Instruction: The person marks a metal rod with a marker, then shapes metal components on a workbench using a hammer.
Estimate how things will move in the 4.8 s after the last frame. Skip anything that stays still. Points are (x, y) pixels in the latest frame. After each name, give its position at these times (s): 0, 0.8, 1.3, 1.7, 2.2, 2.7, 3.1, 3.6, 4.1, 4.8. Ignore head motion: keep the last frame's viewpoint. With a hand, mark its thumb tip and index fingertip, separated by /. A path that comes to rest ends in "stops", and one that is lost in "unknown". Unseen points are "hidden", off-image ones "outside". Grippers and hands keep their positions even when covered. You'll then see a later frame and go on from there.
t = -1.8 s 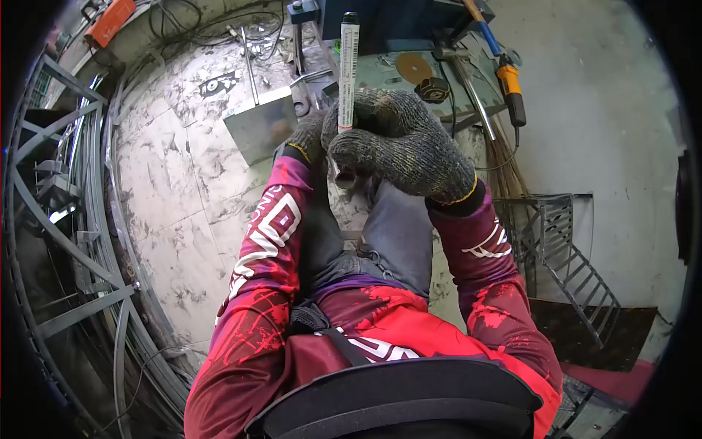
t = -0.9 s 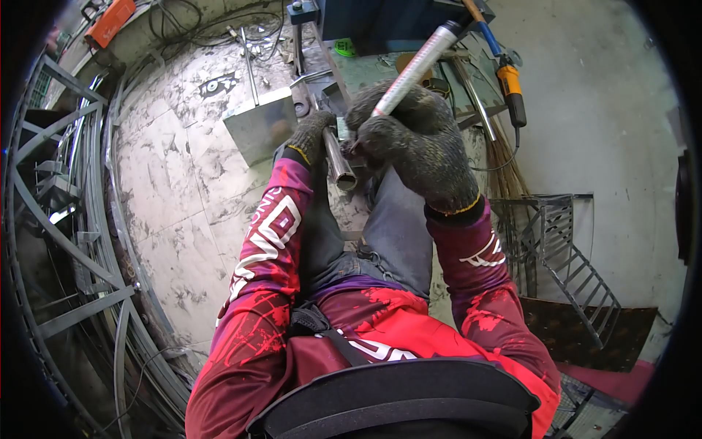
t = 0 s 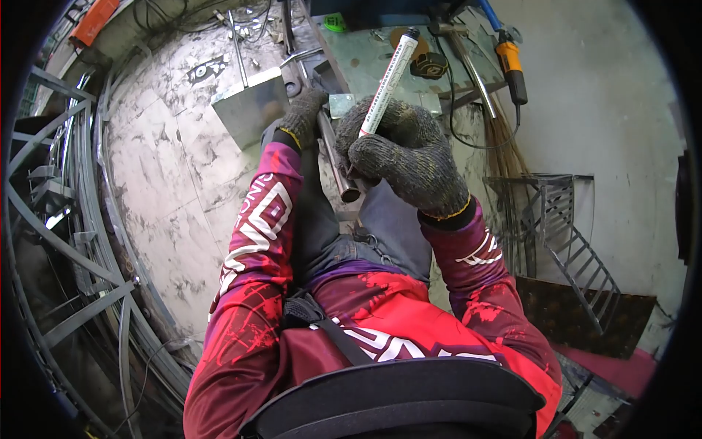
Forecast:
white marker pen: (387, 87) (380, 114) (378, 116) stops
left hand: (323, 116)/(327, 98) (327, 127)/(329, 98) (327, 126)/(329, 97) (326, 125)/(329, 97) (330, 129)/(327, 98) (331, 118)/(328, 97) (327, 102)/(327, 98) (324, 94)/(323, 94) (324, 94)/(324, 94) (326, 99)/(326, 95)
right hand: (351, 149)/(341, 134) (341, 178)/(340, 176) (338, 191)/(335, 174) (339, 192)/(336, 176) (337, 196)/(336, 180) (334, 188)/(334, 180) (337, 193)/(333, 179) (335, 195)/(328, 175) (334, 197)/(332, 184) (336, 188)/(331, 174)

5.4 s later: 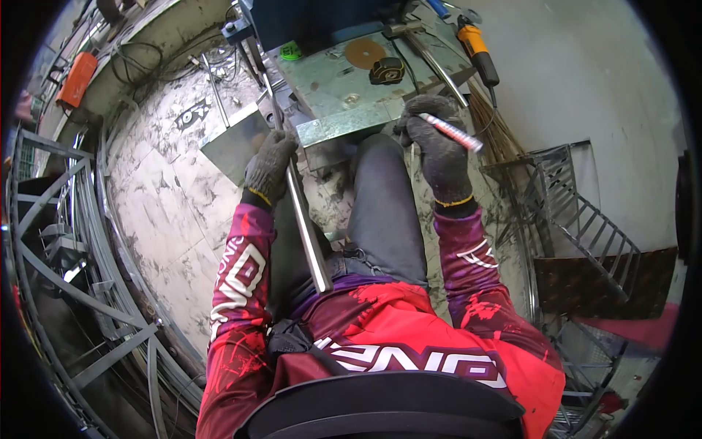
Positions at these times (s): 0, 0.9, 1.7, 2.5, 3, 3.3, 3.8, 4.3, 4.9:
white marker pen: (448, 131) (412, 128) (339, 88) (359, 192) (393, 160) (383, 166) (377, 165) (373, 169) (392, 129)
bent steel tube: (292, 181) (293, 191) (298, 229) (319, 228) stops
left hand: (294, 144)/(293, 142) (288, 165)/(289, 168) (365, 262)/(353, 251) (339, 175)/(342, 182) (326, 174)/(330, 173) (327, 175)/(330, 175) (327, 175)/(330, 173) (329, 176)/(335, 174) (331, 180)/(330, 175)
right hand: (409, 121)/(407, 103) (397, 121)/(399, 105) (337, 81)/(334, 67) (345, 184)/(340, 169) (377, 156)/(364, 159) (366, 162)/(359, 165) (358, 163)/(353, 165) (353, 163)/(334, 163) (364, 128)/(361, 115)

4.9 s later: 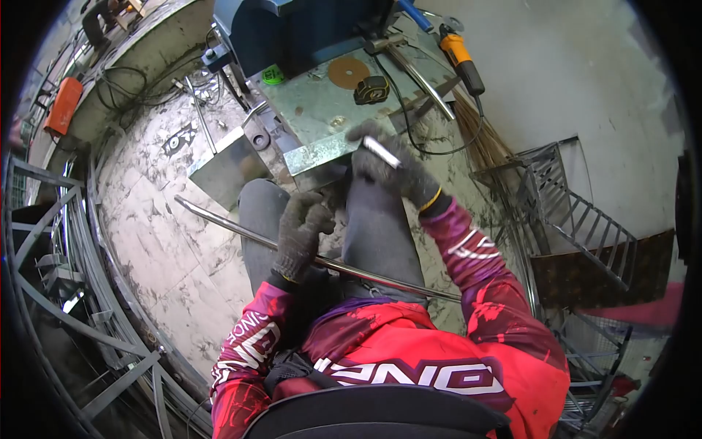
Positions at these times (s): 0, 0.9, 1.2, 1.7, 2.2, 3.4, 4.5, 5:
white marker pen: (381, 153) (329, 85) (329, 85) (329, 85) (329, 85) hidden hidden hidden
bent steel tube: (315, 260) (315, 259) (307, 266) (313, 280) (309, 302) (168, 239) (349, 118) (305, 25)
folded sheet metal tray: (326, 155) (331, 153) (318, 197) (354, 276) (378, 306) (328, 205) (316, 193) (285, 173)
left hand: (323, 208)/(321, 203) (306, 258)/(313, 249) (296, 262)/(296, 253) (285, 269)/(271, 270) (262, 291)/(248, 280) (97, 212)/(82, 213) (296, 231)/(286, 232) (237, 190)/(234, 191)
right hand: (352, 155)/(348, 141) (381, 148)/(367, 118) (363, 171)/(349, 151) (410, 204)/(411, 169) (421, 273)/(412, 264) (389, 220)/(380, 208) outside outside

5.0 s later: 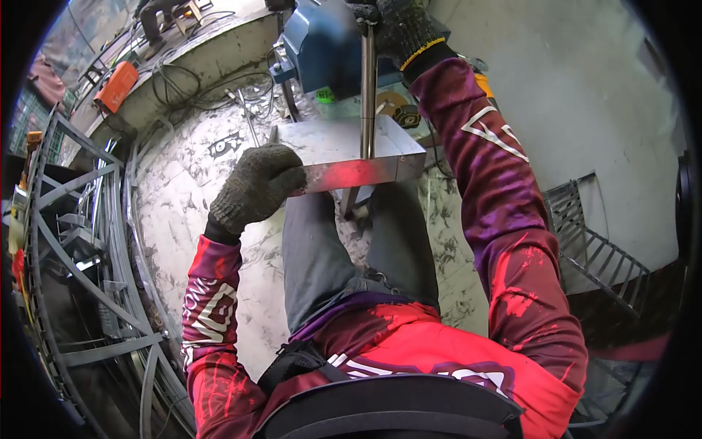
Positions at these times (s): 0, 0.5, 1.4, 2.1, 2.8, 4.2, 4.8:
bent steel tube: (369, 60) (359, 30) (390, 4) (395, 9) (389, 0) outside outside
folded sheet metal tray: (349, 154) (346, 138) (345, 85) (345, 75) (343, 75) (350, 73) (350, 73)
left hand: (300, 174)/(296, 176) (289, 138)/(286, 142) (290, 75)/(287, 82) (295, 63)/(291, 71) (296, 65)/(290, 71) (304, 61)/(296, 69) (308, 62)/(298, 68)

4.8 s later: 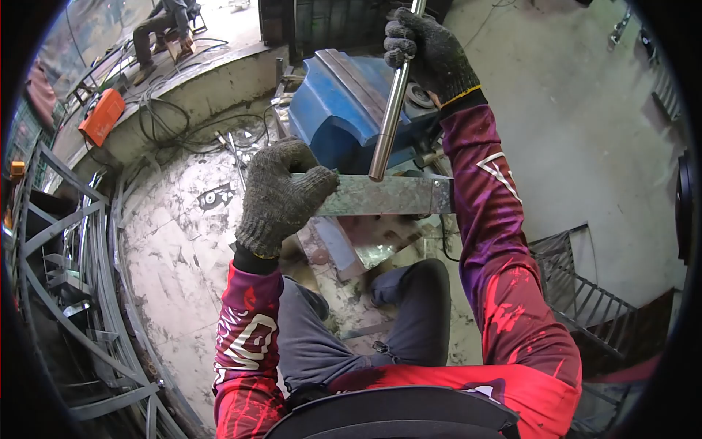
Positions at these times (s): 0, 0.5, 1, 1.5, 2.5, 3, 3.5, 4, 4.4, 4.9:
bent steel tube: (400, 77) (391, 84) (392, 80) (390, 87) (397, 87) (393, 87) (392, 84) (391, 87) (391, 92) (382, 93)
folded sheet metal tray: (378, 195) (379, 197) (378, 195) (356, 194) (359, 198) (357, 198) (352, 200) (352, 202) (355, 206) (361, 204)
left hand: (328, 176)/(315, 181) (323, 178)/(313, 186) (325, 175)/(311, 184) (256, 165)/(280, 152) (299, 152)/(301, 154) (294, 145)/(297, 147) (293, 145)/(295, 147) (293, 151)/(294, 153) (293, 155)/(295, 159) (290, 150)/(292, 153)
right hand: (404, 8)/(411, 23) (395, 6)/(404, 23) (398, 3)/(403, 22) (395, 8)/(405, 24) (399, 20)/(398, 27) (393, 16)/(397, 26) (390, 20)/(395, 30) (394, 19)/(397, 29) (394, 24)/(396, 32) (387, 18)/(393, 31)

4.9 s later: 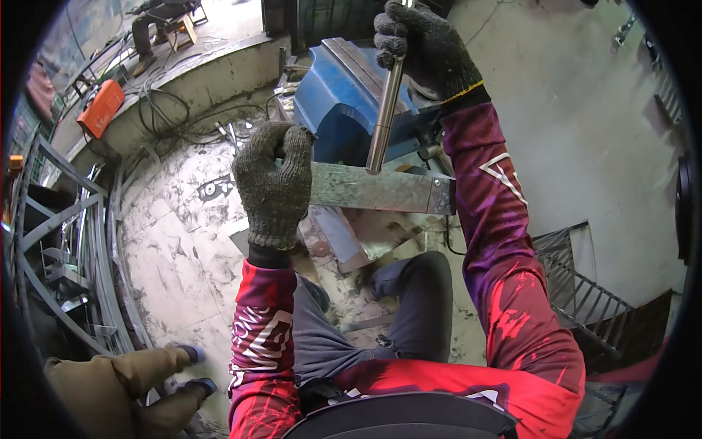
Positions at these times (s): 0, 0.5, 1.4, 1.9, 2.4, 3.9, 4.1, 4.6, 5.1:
bent steel tube: (393, 79) (397, 78) (437, 78) (433, 77) (444, 85) (461, 152) (459, 155) (438, 181) (464, 265)
folded sheet metal tray: (371, 189) (370, 184) (386, 156) (382, 160) (366, 175) (365, 203) (366, 203) (364, 226) (355, 261)
left hand: (300, 133)/(301, 136) (291, 120)/(293, 129) (308, 104)/(308, 112) (315, 113)/(315, 120) (307, 145)/(308, 131) (345, 216)/(338, 206) (346, 214)/(334, 207) (347, 246)/(338, 239) (348, 289)/(344, 289)
right hand: (400, 6)/(405, 18) (407, 4)/(418, 22) (461, 37)/(465, 46) (446, 35)/(453, 48) (456, 41)/(461, 57) (500, 91)/(486, 83) (503, 96)/(490, 87) (478, 105)/(454, 102) (443, 264)/(429, 261)

